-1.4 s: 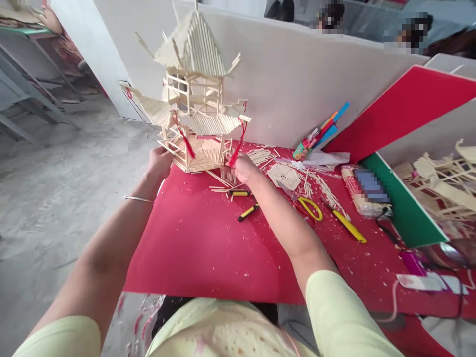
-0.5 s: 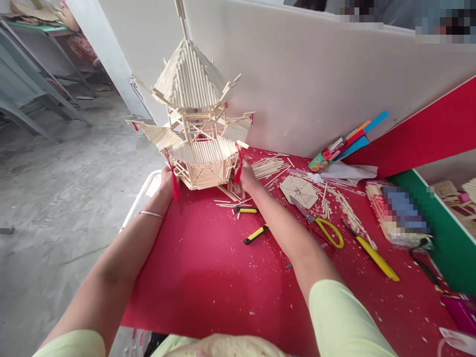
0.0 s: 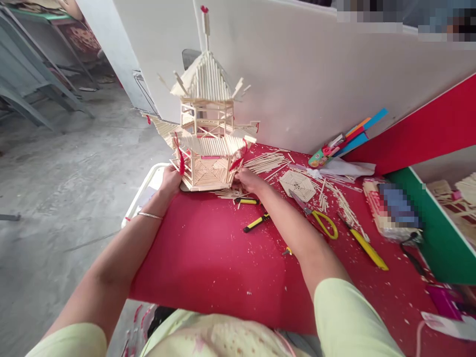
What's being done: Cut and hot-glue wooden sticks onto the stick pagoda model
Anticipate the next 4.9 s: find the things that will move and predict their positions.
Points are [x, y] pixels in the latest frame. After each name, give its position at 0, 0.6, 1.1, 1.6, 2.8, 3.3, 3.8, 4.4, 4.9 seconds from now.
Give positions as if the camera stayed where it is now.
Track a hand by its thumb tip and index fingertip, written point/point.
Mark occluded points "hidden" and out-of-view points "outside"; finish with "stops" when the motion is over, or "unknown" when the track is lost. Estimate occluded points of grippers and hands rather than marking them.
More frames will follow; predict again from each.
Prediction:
right hand: [229, 179]/[231, 172] [238, 186]/[238, 180] [261, 194]/[257, 192] [247, 188]/[250, 189] [266, 166]/[264, 168] [272, 184]/[266, 184] [222, 235]/[217, 228] [224, 228]/[224, 225] [236, 215]/[238, 218]

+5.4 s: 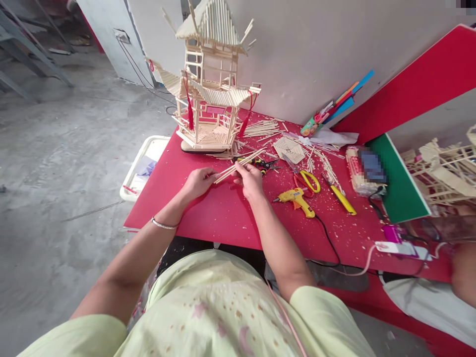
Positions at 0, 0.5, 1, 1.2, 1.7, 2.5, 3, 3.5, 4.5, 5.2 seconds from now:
thin wooden stick: [241, 164] [236, 162] [231, 152] [231, 151] [231, 150] [230, 149] [230, 149] [230, 149] [230, 149] [241, 153]
long thin wooden stick: [238, 170] [218, 178] stops
left hand: [220, 176]/[217, 180] [217, 168]/[215, 172] [214, 149]/[212, 154] [215, 147]/[212, 153] [214, 146]/[212, 153] [214, 145]/[212, 153] [214, 146]/[212, 153] [214, 145]/[212, 153] [215, 146]/[212, 153] [222, 158]/[220, 159]
right hand: [235, 161]/[237, 166] [230, 161]/[232, 171] [227, 147]/[226, 151] [227, 145]/[226, 151] [227, 143]/[226, 151] [222, 144]/[221, 152] [222, 144]/[222, 151] [222, 145]/[222, 152] [222, 145]/[222, 151] [224, 156]/[223, 163]

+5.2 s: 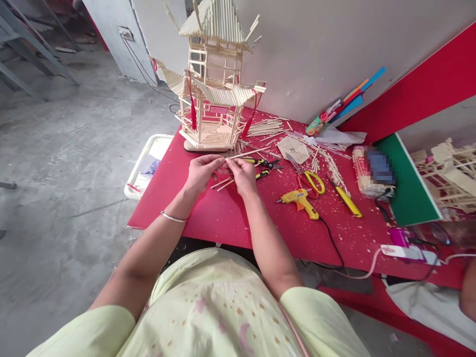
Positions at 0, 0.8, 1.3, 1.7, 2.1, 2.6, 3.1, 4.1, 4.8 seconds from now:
black and yellow snips: [263, 167] [259, 168] [279, 151] [306, 173] [328, 195] [304, 208] [254, 197] [245, 196] [241, 202]
thin wooden stick: [244, 154] [252, 164] [249, 166] [246, 156] [268, 181] [256, 149] [263, 153] [268, 166] [258, 172]
left hand: [225, 159]/[223, 159] [237, 173]/[233, 173] [238, 174]/[234, 175] [233, 169]/[229, 169] [250, 193]/[245, 194] [237, 173]/[232, 171] [234, 181]/[229, 177] [236, 187]/[229, 197] [231, 199]/[221, 204]
right hand: [228, 157]/[226, 163] [258, 173]/[267, 169] [279, 154]/[279, 159] [318, 171]/[306, 170] [318, 210]/[322, 207] [309, 227]/[288, 204] [249, 222]/[257, 188] [246, 213]/[248, 183] [241, 217]/[240, 188]

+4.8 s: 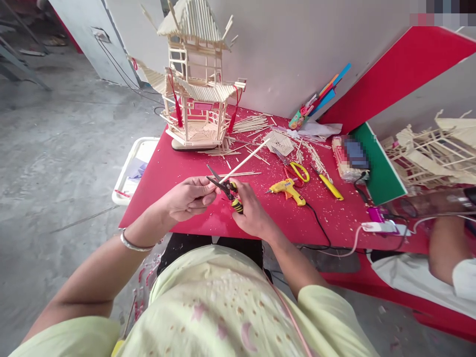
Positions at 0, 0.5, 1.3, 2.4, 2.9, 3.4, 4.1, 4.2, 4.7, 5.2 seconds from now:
black and yellow snips: [231, 192] [234, 195] [241, 204] [253, 187] [236, 195] [235, 195] [227, 198] stops
thin wooden stick: [244, 162] [241, 164] [238, 176] [238, 177] [224, 186] [219, 185] [216, 179] stops
left hand: [220, 187]/[211, 194] [216, 182]/[214, 188] [210, 170]/[205, 172] [227, 188]/[224, 186] [222, 195]/[222, 193] [220, 197]/[220, 195] [212, 196]/[217, 189] stops
right hand: [232, 208]/[229, 180] [238, 215]/[228, 197] [249, 220]/[243, 214] [261, 204]/[260, 185] [248, 211]/[246, 190] [246, 213]/[244, 187] [235, 218]/[240, 193] [236, 218]/[239, 193] [234, 218]/[240, 194] [238, 213]/[237, 200]

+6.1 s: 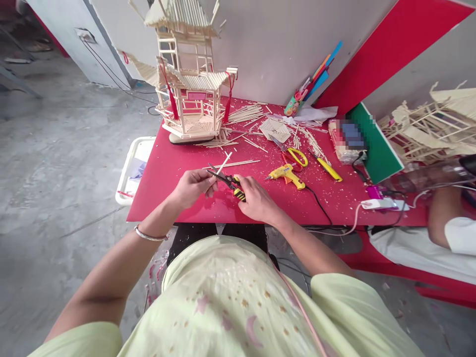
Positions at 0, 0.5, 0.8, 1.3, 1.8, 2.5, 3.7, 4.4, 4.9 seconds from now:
black and yellow snips: [234, 185] [232, 183] [232, 185] [237, 187] [235, 186] [233, 188] [241, 151] [243, 146] [243, 146]
thin wooden stick: [224, 164] [224, 165] [225, 166] [222, 169] [210, 176] hidden [205, 178] [208, 157] [198, 144]
short wooden stick piece: hidden hidden hidden hidden hidden hidden [207, 181] [213, 164] [216, 178]
short wooden stick piece: hidden hidden hidden hidden hidden hidden [204, 181] [212, 167] [217, 181]
left hand: [219, 179]/[215, 186] [218, 181]/[216, 187] [218, 181]/[216, 187] [215, 183]/[213, 189] [216, 173]/[213, 175] [221, 183]/[220, 182] [209, 175]/[208, 176] [211, 154]/[210, 157] [204, 140]/[202, 143]
right hand: [243, 199]/[235, 177] [241, 198]/[233, 177] [240, 197]/[235, 180] [244, 206]/[233, 194] [246, 201]/[241, 187] [248, 199]/[242, 184] [242, 163]/[242, 144] [209, 160]/[209, 164] [222, 176]/[223, 179]

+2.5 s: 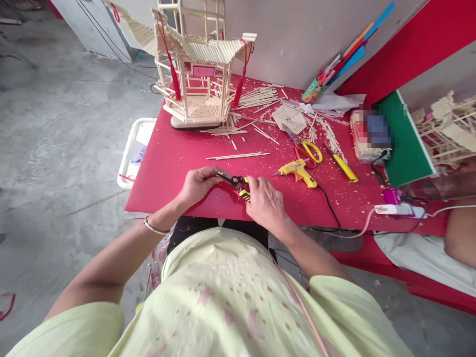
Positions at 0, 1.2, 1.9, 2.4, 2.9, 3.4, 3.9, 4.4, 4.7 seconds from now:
black and yellow snips: [239, 183] [250, 142] [252, 136] stops
yellow hot glue gun: [297, 170] [297, 170] [297, 170] [297, 170] [297, 167] [309, 168] [273, 145] [285, 172] [285, 172]
thin wooden stick: hidden [208, 171] [213, 148] [203, 132] [214, 132] [213, 132] [214, 135] [238, 145] [246, 143]
short wooden stick piece: hidden [211, 174] [219, 155] [220, 171] [222, 171] [222, 171] [222, 171] [222, 171] hidden
short wooden stick piece: hidden [207, 174] [217, 158] [222, 173] stops
left hand: [226, 178]/[225, 177] [213, 170]/[212, 169] [217, 145]/[215, 148] [209, 128]/[206, 131] [218, 127]/[215, 133] [218, 129]/[215, 131] [221, 133]/[217, 132] [245, 149]/[242, 149] [251, 148]/[249, 146]
right hand: [254, 196]/[248, 180] [250, 155]/[252, 133] [214, 152]/[214, 155] [227, 169]/[228, 172] [303, 177]/[304, 165] [302, 178]/[307, 173] [272, 164]/[273, 163] [305, 164]/[304, 152] [303, 151]/[309, 134]

